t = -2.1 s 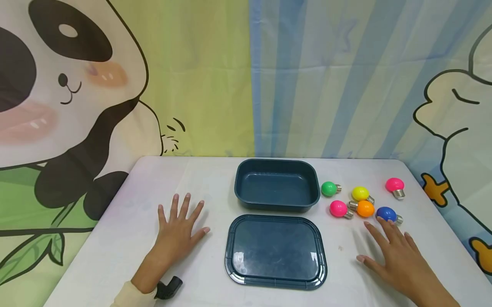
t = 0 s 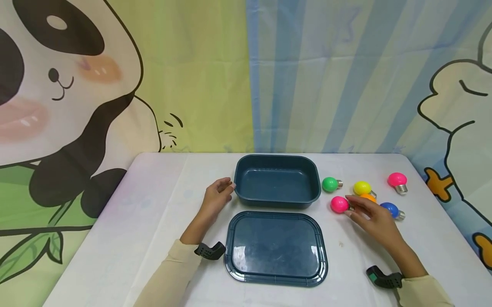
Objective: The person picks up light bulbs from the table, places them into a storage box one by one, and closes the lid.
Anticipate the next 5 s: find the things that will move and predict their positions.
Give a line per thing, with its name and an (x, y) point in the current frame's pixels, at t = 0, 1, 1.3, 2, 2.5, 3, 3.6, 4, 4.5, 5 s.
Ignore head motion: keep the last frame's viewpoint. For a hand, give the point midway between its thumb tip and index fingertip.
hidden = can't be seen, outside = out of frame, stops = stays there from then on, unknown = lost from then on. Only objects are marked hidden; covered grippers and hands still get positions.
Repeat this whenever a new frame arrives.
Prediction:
pink light bulb: (340, 205) (337, 204) (337, 203) (341, 193) (334, 180) (326, 174) (313, 171) (302, 168) (299, 168) (291, 165)
right hand: (345, 206) (339, 204) (340, 204) (344, 194) (335, 180) (328, 174) (313, 172) (303, 168) (299, 168) (290, 165)

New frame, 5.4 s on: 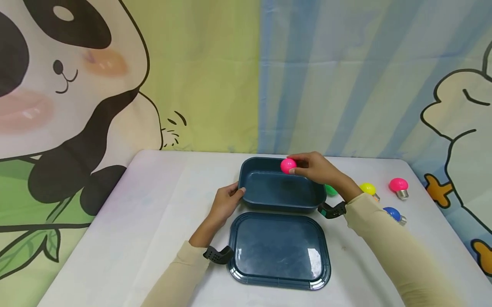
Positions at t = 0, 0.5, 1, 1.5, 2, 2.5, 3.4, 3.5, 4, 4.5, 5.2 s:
pink light bulb: (288, 166) (281, 167) (276, 169) (268, 171) (263, 171) stops
right hand: (288, 166) (279, 168) (273, 170) (265, 172) (260, 171) (258, 173) (257, 172) (257, 172) (259, 171) (266, 164) (294, 154)

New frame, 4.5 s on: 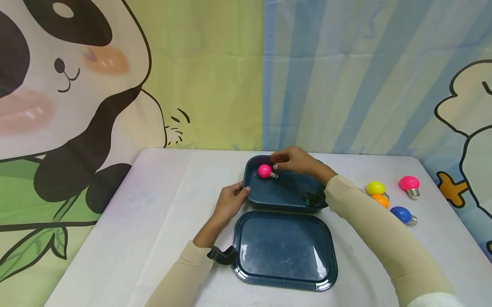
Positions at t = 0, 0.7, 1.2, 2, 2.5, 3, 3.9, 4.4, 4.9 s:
green light bulb: (341, 186) (341, 186) (341, 186) (341, 186) (341, 186) (341, 186) (341, 186) (343, 178) (341, 172)
right hand: (271, 162) (300, 152) (323, 153) (337, 167) (335, 174) (338, 176) (339, 182) (341, 176) (340, 169)

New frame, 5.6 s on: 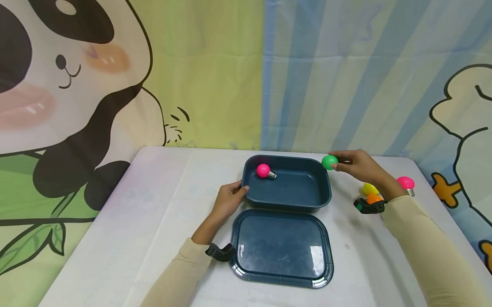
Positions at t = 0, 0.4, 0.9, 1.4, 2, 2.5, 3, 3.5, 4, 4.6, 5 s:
green light bulb: (330, 162) (321, 160) (314, 161) (302, 165) (296, 168) (293, 167) (289, 168) (286, 171) (285, 173) stops
right hand: (329, 160) (321, 159) (313, 159) (301, 163) (295, 166) (291, 166) (288, 167) (284, 170) (282, 172) stops

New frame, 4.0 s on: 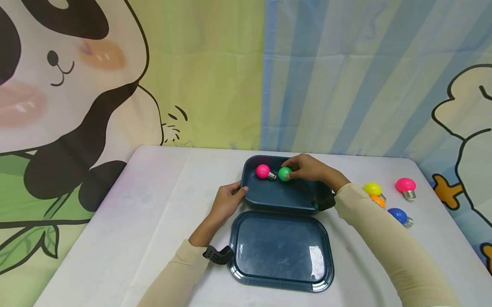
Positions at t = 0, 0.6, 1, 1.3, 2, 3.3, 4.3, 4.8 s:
right hand: (282, 173) (282, 174) (282, 175) (282, 176) (285, 171) (311, 166) (330, 171) (345, 170)

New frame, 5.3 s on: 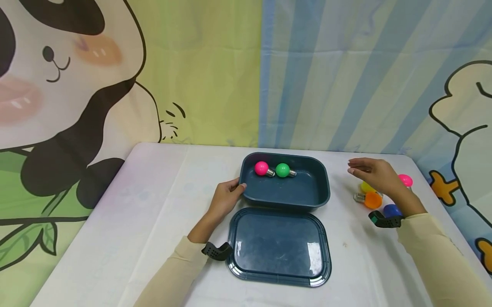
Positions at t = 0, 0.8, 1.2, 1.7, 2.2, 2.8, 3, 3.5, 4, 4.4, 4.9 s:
yellow light bulb: (367, 187) (367, 187) (367, 187) (367, 187) (370, 185) (369, 181) (369, 179) (363, 174) (357, 168) (346, 167) (330, 165)
right hand: (348, 167) (363, 169) (367, 173) (366, 178) (365, 183) (365, 177) (364, 174) (359, 169) (353, 162) (343, 162) (327, 159)

